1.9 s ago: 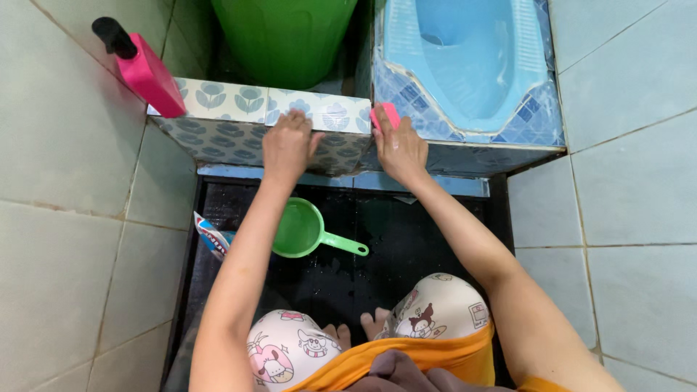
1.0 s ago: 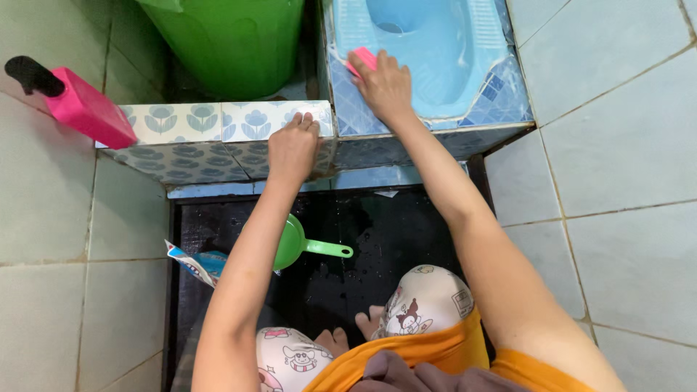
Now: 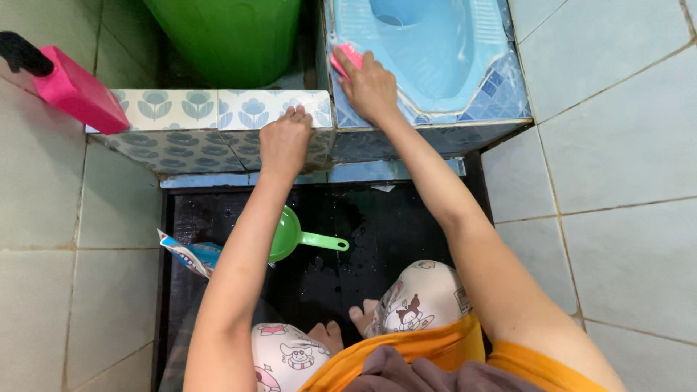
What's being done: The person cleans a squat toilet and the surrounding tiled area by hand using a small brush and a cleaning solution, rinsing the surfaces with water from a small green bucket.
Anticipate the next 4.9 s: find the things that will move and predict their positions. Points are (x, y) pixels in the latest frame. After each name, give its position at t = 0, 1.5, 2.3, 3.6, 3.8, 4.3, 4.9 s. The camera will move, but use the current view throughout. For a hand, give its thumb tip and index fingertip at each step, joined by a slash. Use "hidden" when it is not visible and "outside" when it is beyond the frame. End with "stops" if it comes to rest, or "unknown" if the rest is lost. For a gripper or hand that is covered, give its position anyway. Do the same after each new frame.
pink scrub brush: (347, 61) (329, 104) (205, 68) (296, 74) (194, 78) (301, 65) (206, 94)
pink bottle with black pump: (78, 93) (78, 93) (66, 119) (167, 222) (171, 227) (132, 254) (132, 254)
left hand: (309, 131)/(306, 119) (198, 128)/(195, 131) (82, 146)/(48, 143) (183, 229)/(163, 225) (186, 237)/(167, 235) (155, 260)/(141, 255) (167, 147)/(135, 126)
right hand: (339, 80)/(335, 46) (319, 115)/(319, 81) (203, 92)/(179, 57) (291, 92)/(280, 55) (192, 96)/(168, 63) (295, 85)/(283, 49) (214, 117)/(191, 73)

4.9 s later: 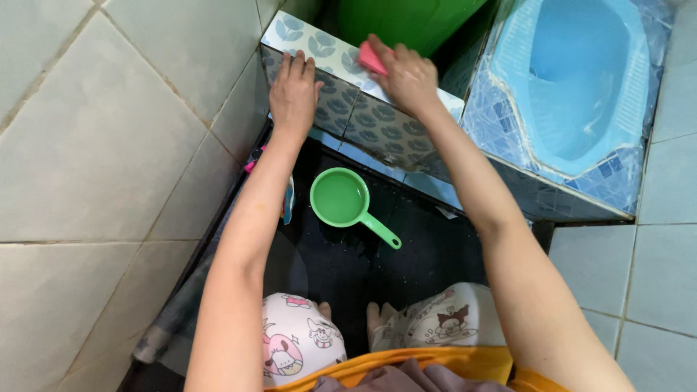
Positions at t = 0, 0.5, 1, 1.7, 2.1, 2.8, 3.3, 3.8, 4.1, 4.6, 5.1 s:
pink scrub brush: (375, 59) (322, 27) (437, 79) outside (296, 9) (290, 20) (456, 110) (307, 26) (449, 73) (320, 33) (483, 101)
left hand: (319, 87)/(308, 58) (312, 77)/(302, 60) (299, 72)/(291, 57) (287, 82)/(285, 53) (286, 85)/(284, 55) (285, 81)/(284, 53) (281, 83)/(276, 47) (283, 83)/(283, 44) (282, 84)/(285, 49) (285, 86)/(288, 48) (343, 95)/(356, 69)
right hand: (369, 80)/(374, 37) (318, 44)/(317, 0) (426, 95)/(438, 55) (300, 21)/outside (294, 25)/outside (291, 39)/outside (441, 121)/(457, 86) (300, 38)/outside (440, 86)/(458, 54) (316, 48)/(326, 8) (474, 112)/(497, 82)

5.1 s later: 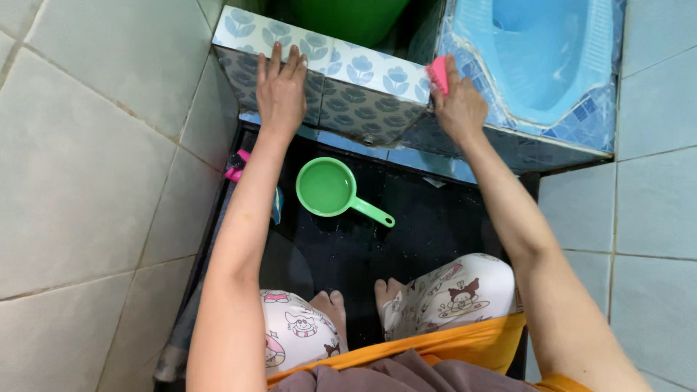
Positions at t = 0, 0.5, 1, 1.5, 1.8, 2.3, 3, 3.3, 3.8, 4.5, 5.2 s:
pink scrub brush: (440, 74) (414, 53) (379, 42) (379, 81) (357, 26) (334, 43) (302, 17) (308, 49) (253, 1) (235, 27) (441, 63)
left hand: (293, 87)/(301, 56) (321, 85)/(333, 70) (324, 83)/(329, 69) (326, 81)/(327, 70) (324, 83)/(325, 68) (322, 82)/(317, 67) (297, 67)/(283, 51) (275, 57)/(261, 45) (274, 69)/(261, 56) (249, 84)/(242, 73) (290, 77)/(265, 58)
right hand: (432, 87)/(451, 52) (406, 64)/(423, 33) (372, 58)/(382, 21) (371, 103)/(378, 60) (347, 41)/(358, 2) (326, 55)/(334, 17) (300, 37)/outside (310, 72)/(304, 24) (254, 21)/outside (248, 51)/(229, 2) (431, 75)/(451, 44)

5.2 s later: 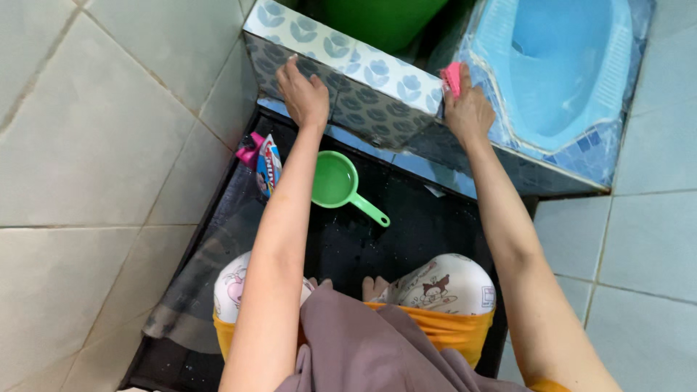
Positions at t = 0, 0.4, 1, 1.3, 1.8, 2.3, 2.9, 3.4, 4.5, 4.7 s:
pink scrub brush: (454, 79) (426, 104) (381, 101) (431, 117) (352, 89) (365, 94) (360, 87) (338, 119) (275, 100) (333, 130)
left hand: (313, 79)/(292, 59) (343, 86)/(343, 60) (340, 74)/(347, 64) (337, 74)/(340, 61) (328, 74)/(331, 60) (322, 72)/(326, 57) (292, 104)/(289, 93) (282, 125)/(279, 117) (238, 138)/(249, 129) (237, 129)/(248, 117)
right hand: (444, 89)/(466, 63) (414, 107)/(421, 93) (381, 105)/(368, 98) (424, 119)/(418, 112) (361, 92)/(337, 88) (364, 97)/(347, 90) (367, 96)/(340, 87) (342, 130)/(318, 119) (283, 114)/(273, 94) (334, 140)/(327, 122)

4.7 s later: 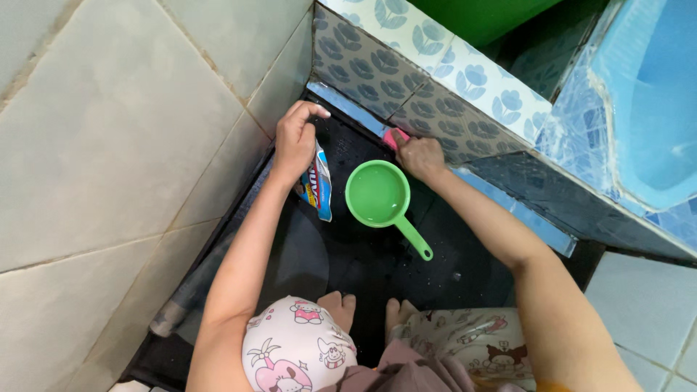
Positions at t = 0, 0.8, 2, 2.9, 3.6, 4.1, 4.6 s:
pink scrub brush: (395, 138) (413, 145) (455, 179) (494, 209) (482, 203) (436, 180) (438, 178)
green plastic water dipper: (378, 194) (378, 194) (385, 200) (390, 209) (384, 211) stops
left hand: (307, 126)/(322, 115) (408, 191)/(421, 169) (370, 187)/(381, 164) (377, 195)/(390, 173) (368, 199)/(381, 175) stops
right hand: (394, 149)/(391, 128) (416, 155)/(409, 135) (442, 186)/(464, 172) (480, 212)/(503, 199) (466, 205)/(492, 193) (428, 190)/(439, 170) (424, 188)/(443, 168)

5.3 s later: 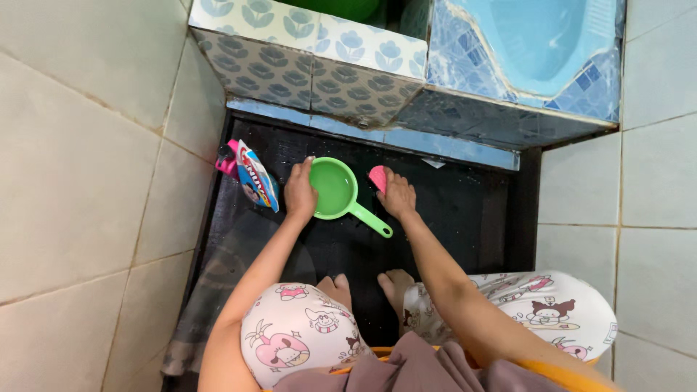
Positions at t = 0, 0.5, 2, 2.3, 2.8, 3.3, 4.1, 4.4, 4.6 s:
pink scrub brush: (380, 180) (388, 182) (300, 89) (365, 103) (295, 94) (325, 73) (323, 96) (328, 81) (335, 72)
green plastic water dipper: (329, 187) (327, 186) (322, 185) (316, 185) (311, 181) stops
left hand: (306, 184)/(310, 158) (300, 183)/(302, 164) (297, 180)/(299, 163) (290, 181)/(291, 162) (285, 173)/(280, 146) (292, 172)/(295, 143) stops
right hand: (379, 193)/(385, 165) (324, 173)/(318, 172) (309, 101)/(282, 91) (368, 114)/(345, 106) (303, 110)/(280, 99) (334, 84)/(311, 73) (329, 107)/(306, 98) (335, 90)/(315, 82) (343, 81)/(324, 74)

